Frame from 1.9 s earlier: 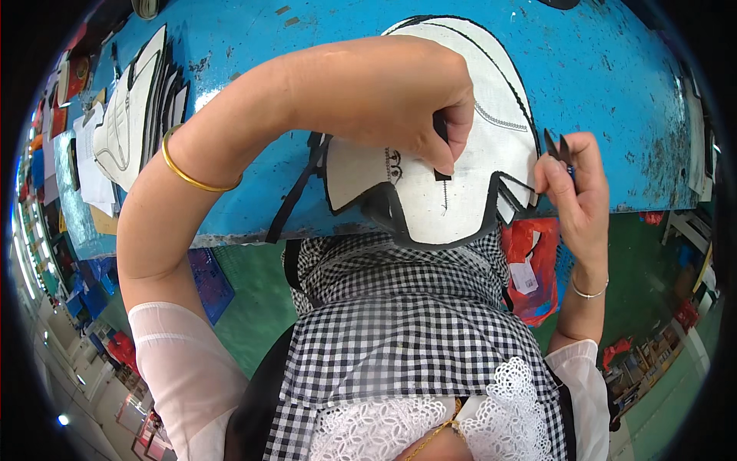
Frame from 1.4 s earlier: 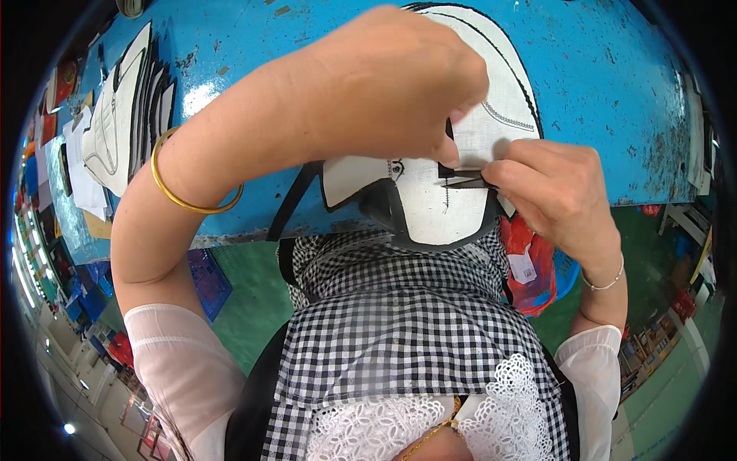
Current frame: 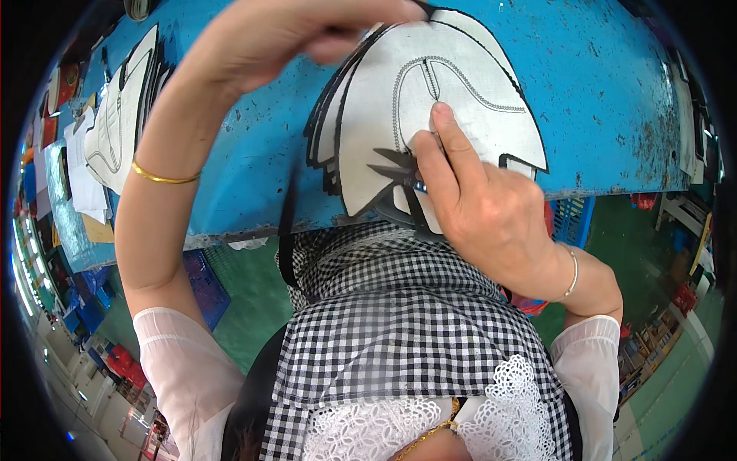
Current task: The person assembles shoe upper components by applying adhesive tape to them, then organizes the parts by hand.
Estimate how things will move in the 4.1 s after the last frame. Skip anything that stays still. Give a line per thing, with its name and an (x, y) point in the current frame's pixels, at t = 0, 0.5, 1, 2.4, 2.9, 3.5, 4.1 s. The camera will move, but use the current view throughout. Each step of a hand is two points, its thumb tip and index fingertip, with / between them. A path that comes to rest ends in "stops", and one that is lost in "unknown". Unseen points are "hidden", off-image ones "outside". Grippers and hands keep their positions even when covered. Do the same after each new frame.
blue-handled thread snips: (405, 172) (415, 171) hidden (487, 134) (485, 113) (420, 144) (641, 155)
long black adhesive tape strip: (293, 184) (289, 178) (215, 170) (345, 153) (342, 156) (293, 156) (304, 176)
black shoe upper with white lining: (431, 121) (445, 123) (595, 107) (588, 97) (588, 97) (588, 97) hidden
black shoe upper with white lining: hidden hidden (437, 127) (437, 127) (437, 127) (456, 119) (580, 86)
left hand: (399, 11)/(401, 16) (326, 106)/(314, 113) (271, 60)/(279, 53) (454, 107)/(430, 99) (457, 103)/(433, 100) outside (441, 149)/(433, 140)
right hand: (439, 174)/(441, 139) (445, 170)/(445, 140) (628, 144)/(623, 121) (501, 149)/(504, 133) (487, 128)/(502, 105) (458, 150)/(462, 126) (635, 160)/(631, 146)

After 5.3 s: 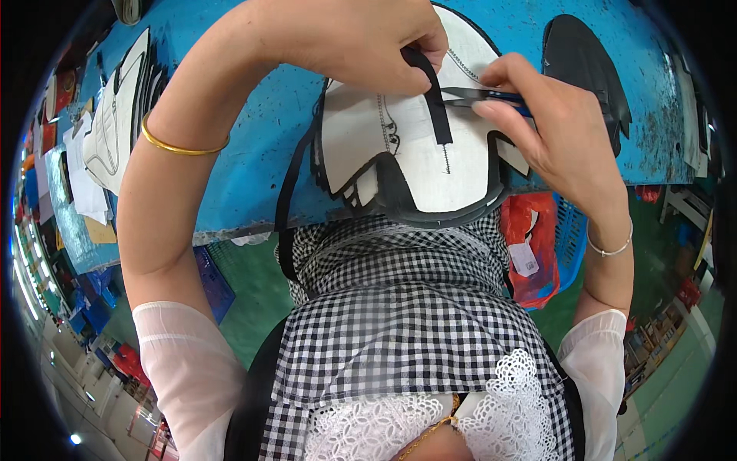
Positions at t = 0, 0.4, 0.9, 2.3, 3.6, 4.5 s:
blue-handled thread snips: (486, 98) (490, 124) (529, 96) (470, 147) (446, 138) (400, 169)
long black adhesive tape strip: (299, 156) (293, 156) (264, 158) (306, 159) (298, 163) (266, 174)
black shoe upper with white lining: (426, 113) (426, 113) (448, 76) (571, 89) stops
left hand: (415, 85)/(402, 78) (413, 76)/(393, 75) outside (441, 122)/(434, 105) (408, 84)/(396, 78) outside
right hand: (482, 108)/(499, 87) (484, 128)/(486, 106) (491, 95)/(494, 76) (492, 155)/(496, 140) (464, 138)/(465, 116) (447, 180)/(425, 141)

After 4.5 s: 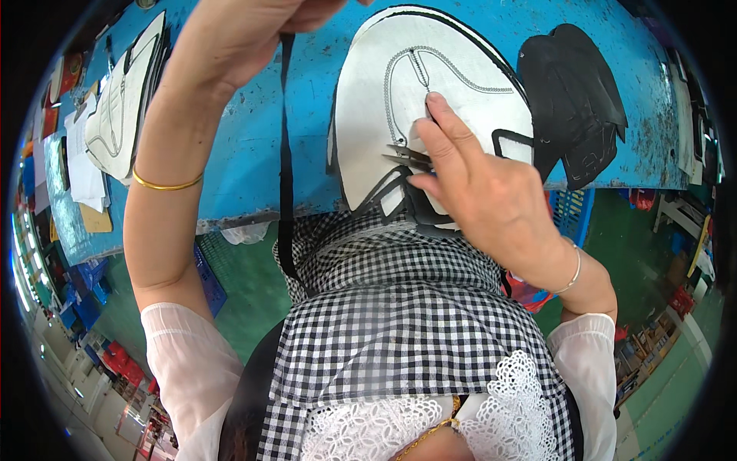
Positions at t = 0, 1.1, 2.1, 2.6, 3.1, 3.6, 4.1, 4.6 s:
blue-handled thread snips: (412, 159) (477, 156) (480, 111) (416, 164) (653, 122) (496, 148) (472, 145) (477, 105)
long black adhesive tape strip: (286, 150) (320, 176) (341, 158) (323, 151) (319, 161) (315, 167) (320, 158) (322, 157)
black shoe upper with white lining: hidden (442, 154) (442, 154) (442, 154) (588, 104) (575, 87) stops
left hand: outside (445, 126)/(439, 104) (440, 101)/(420, 99) outside (455, 129)/(450, 120) (440, 129)/(429, 109) (436, 101)/(419, 85) (431, 99)/(430, 85)
right hand: (456, 171)/(438, 132) (499, 168)/(503, 155) (479, 123)/(496, 104) (453, 167)/(448, 132) (639, 139)/(637, 119) (508, 154)/(509, 139) (488, 151)/(487, 138) (472, 118)/(488, 94)

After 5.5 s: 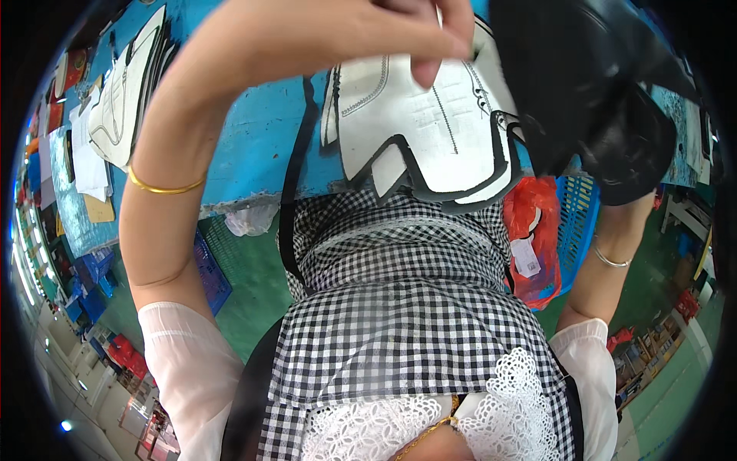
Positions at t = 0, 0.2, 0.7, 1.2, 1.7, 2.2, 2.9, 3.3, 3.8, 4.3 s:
blue-handled thread snips: (645, 114) (658, 120) (485, 128) (476, 96) (459, 72) (394, 144) (650, 125) (481, 140) (478, 107) (487, 99)
long black adhesive tape strip: (303, 141) (301, 142) (305, 151) (314, 142) (313, 143) (286, 130) (317, 153) (325, 158) (332, 153) (336, 149)
black shoe upper with white lining: (593, 95) (590, 98) (584, 73) (584, 73) (584, 73) (584, 73) hidden hidden hidden hidden
left hand: (455, 56)/(441, 58) (455, 112)/(444, 109) (434, 89)/(421, 70) (429, 77)/(411, 66) (422, 70)/(418, 59) outside (458, 128)/(449, 118) (445, 98)/(435, 78) (443, 92)/(431, 79) (441, 91)/(438, 77)
right hand: (609, 115)/(613, 81) (653, 139)/(650, 120) (505, 132)/(501, 117) (482, 100)/(479, 84) (466, 85)/(476, 64) (438, 135)/(437, 120) (640, 138)/(630, 125) (506, 146)/(504, 131) (497, 120)/(497, 99) (486, 115)/(495, 94)

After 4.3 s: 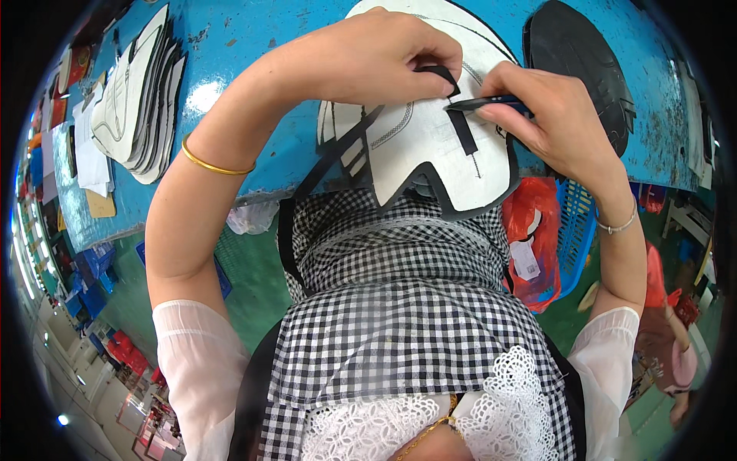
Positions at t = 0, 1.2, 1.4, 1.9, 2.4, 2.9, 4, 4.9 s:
blue-handled thread snips: (486, 103) (632, 111) (530, 114) (473, 108) (468, 85) (419, 135) (549, 124) (478, 86)
long black adhesive tape strip: (334, 152) (307, 147) (306, 148) (314, 143) (323, 152) (319, 134) (311, 161) (322, 148)
left hand: (439, 95)/(437, 81) (428, 101)/(420, 91) (428, 99)/(422, 87) (408, 71)/(391, 60) (418, 77)/(414, 69) (423, 12)/(423, 23) (432, 113)/(426, 100) (413, 81)/(395, 79)
right hand: (485, 119)/(494, 97) (626, 114)/(621, 105) (521, 111)/(524, 96) (488, 119)/(490, 104) (469, 98)/(482, 74) (454, 138)/(446, 112) (544, 130)/(542, 109) (476, 99)/(487, 74)

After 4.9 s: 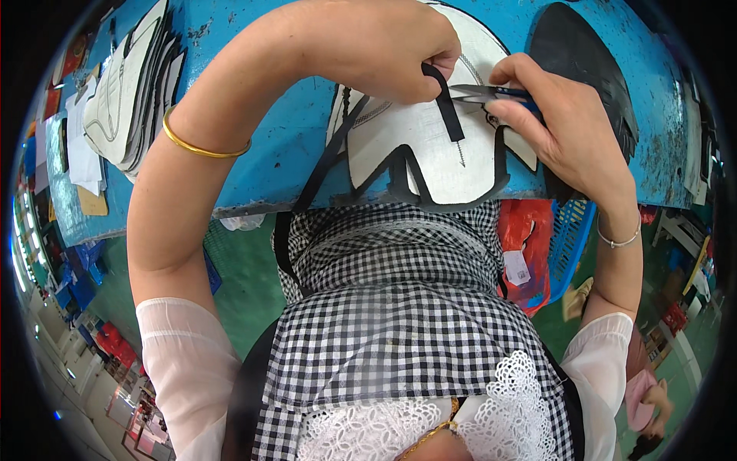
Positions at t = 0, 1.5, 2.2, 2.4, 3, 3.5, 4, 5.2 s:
blue-handled thread snips: (491, 93) (625, 107) (554, 161) (475, 138) (496, 110) (506, 107) (485, 82) (484, 131)
long black adhesive tape strip: (332, 150) (286, 135) (315, 147) (315, 148) (331, 129) (337, 130) (279, 134) (330, 124)
black shoe upper with white lining: (433, 118) (553, 84) (585, 91) (585, 91) (585, 91) (585, 91) (585, 91) hidden
black shoe upper with white lining: hidden (433, 119) (433, 119) (433, 119) (433, 119) (433, 119) (445, 71) (580, 82)
left hand: (431, 87)/(410, 82) outside (444, 111)/(436, 100) (441, 100)/(437, 84) (436, 72)/(425, 70) (445, 55)/(436, 53) outside (423, 70)/(408, 61)
right hand: (488, 107)/(500, 82) (595, 99)/(573, 74) (539, 153)/(544, 136) (493, 152)/(498, 139) (487, 118)/(500, 101) (485, 115)/(501, 96) (476, 91)/(477, 68) (492, 140)/(491, 123)

